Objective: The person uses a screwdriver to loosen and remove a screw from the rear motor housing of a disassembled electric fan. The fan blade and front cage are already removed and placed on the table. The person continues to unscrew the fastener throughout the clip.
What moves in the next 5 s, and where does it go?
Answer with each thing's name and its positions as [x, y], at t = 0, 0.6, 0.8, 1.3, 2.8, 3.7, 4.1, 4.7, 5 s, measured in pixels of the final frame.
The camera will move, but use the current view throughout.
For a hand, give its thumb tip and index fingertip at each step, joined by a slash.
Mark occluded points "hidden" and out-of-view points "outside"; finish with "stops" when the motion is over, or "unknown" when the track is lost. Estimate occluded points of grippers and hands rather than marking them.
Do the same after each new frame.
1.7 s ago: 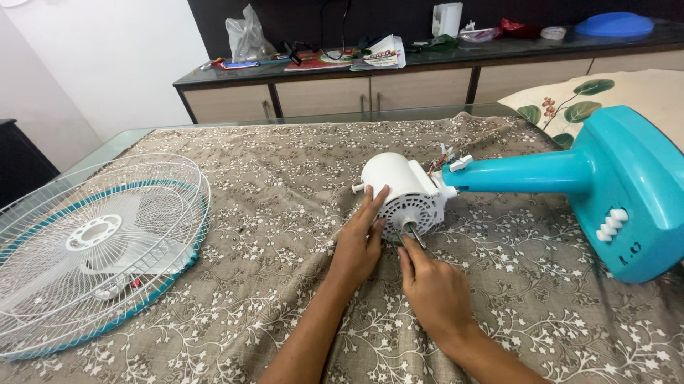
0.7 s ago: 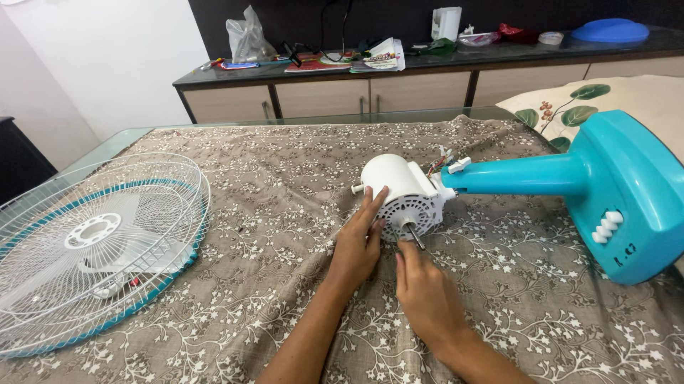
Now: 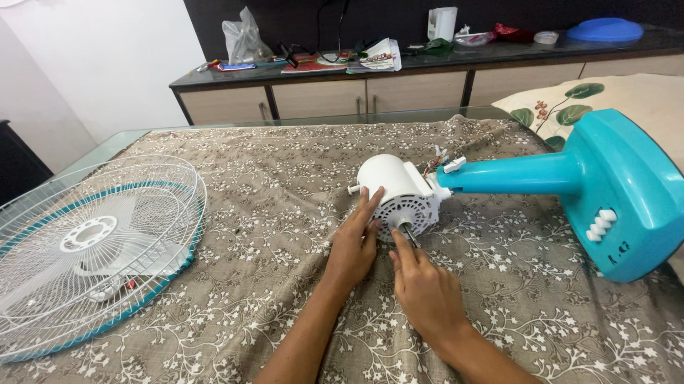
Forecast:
green-handled screwdriver: hidden [409, 245] [411, 252] [409, 247] hidden [407, 262] stops
left hand: [379, 223]/[382, 191] [379, 222]/[382, 189] [379, 223]/[382, 189] [379, 223]/[382, 189] [387, 224]/[366, 201] [399, 233]/[397, 247] [403, 236]/[402, 251] stops
right hand: [396, 257]/[397, 231] [398, 257]/[405, 242] [406, 258]/[404, 238] [414, 264]/[396, 238] [405, 262]/[402, 248] [394, 273]/[419, 289] [409, 272]/[420, 289] [407, 275]/[419, 286] [405, 275]/[413, 286]

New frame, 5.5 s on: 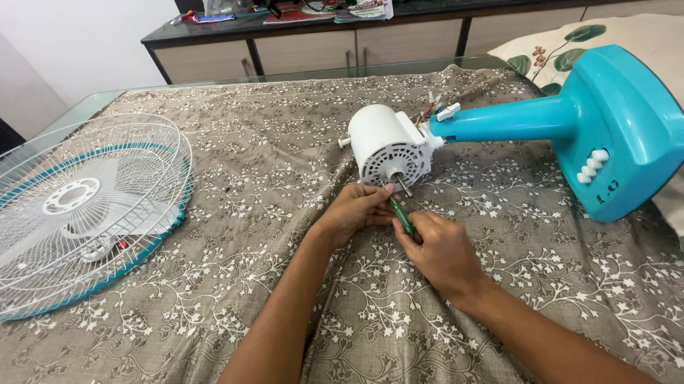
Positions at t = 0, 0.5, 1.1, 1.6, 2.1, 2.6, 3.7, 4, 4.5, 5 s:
right hand: [397, 228]/[407, 229] [397, 229]/[406, 231] [396, 227]/[403, 229] [402, 229]/[405, 232] [402, 228]/[407, 232] [401, 227]/[403, 229] [396, 231]/[401, 232] [398, 230]/[402, 227] [398, 229]/[397, 224] [396, 227]/[398, 216]

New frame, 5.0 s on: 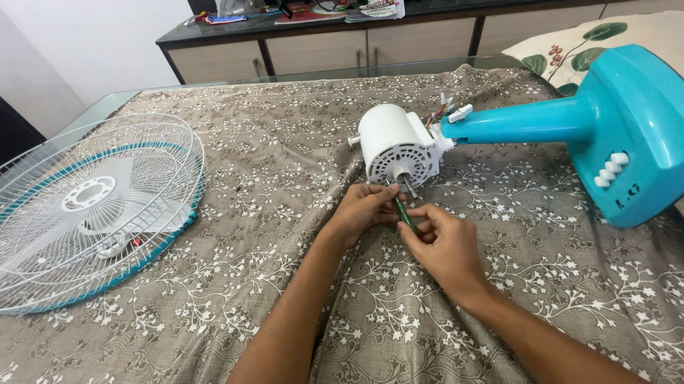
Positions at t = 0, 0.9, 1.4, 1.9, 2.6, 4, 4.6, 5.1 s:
right hand: [404, 229]/[405, 218] [400, 229]/[401, 216] [407, 226]/[407, 214] [398, 230]/[400, 213] [398, 240]/[399, 229] [404, 241]/[400, 230] [406, 238]/[403, 224] [402, 238]/[406, 232]

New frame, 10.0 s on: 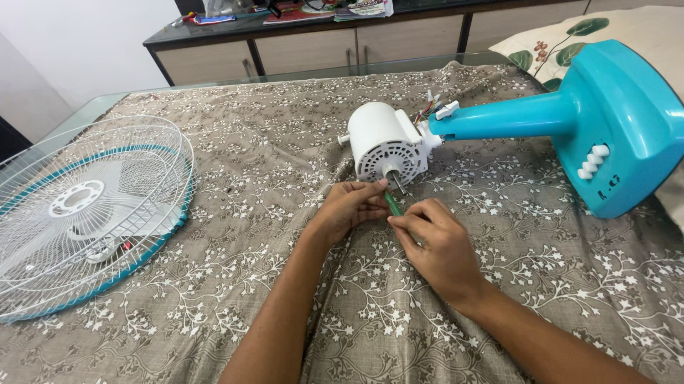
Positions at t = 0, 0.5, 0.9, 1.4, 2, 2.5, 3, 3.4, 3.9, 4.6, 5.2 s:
right hand: [394, 232]/[394, 222] [391, 228]/[398, 221] [391, 237]/[389, 225] [383, 238]/[393, 221] [391, 232]/[396, 217] [386, 234]/[396, 210] [390, 231]/[393, 218] [394, 231]/[393, 215] [390, 229]/[396, 214] [394, 227]/[399, 209] [388, 227]/[397, 205]

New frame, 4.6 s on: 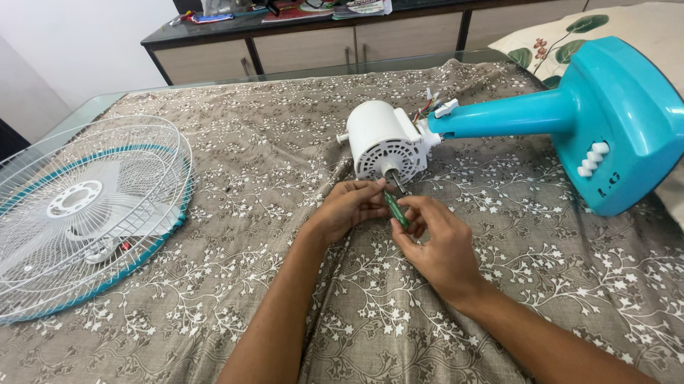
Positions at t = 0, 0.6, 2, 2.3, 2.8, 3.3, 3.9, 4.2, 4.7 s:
green-handled screwdriver: [394, 208] [394, 209] [392, 212] [401, 209] [404, 205] [399, 203] [411, 209] stops
left hand: [380, 182]/[392, 190] [382, 185]/[392, 192] [382, 186]/[397, 193] [378, 183]/[393, 189] [370, 172]/[381, 184] [372, 173]/[374, 181] stops
right hand: [394, 226]/[399, 208] [388, 226]/[397, 204] [388, 228]/[394, 206] [402, 226]/[404, 206] [414, 221]/[404, 212] [410, 224]/[403, 213] [417, 220]/[411, 217] stops

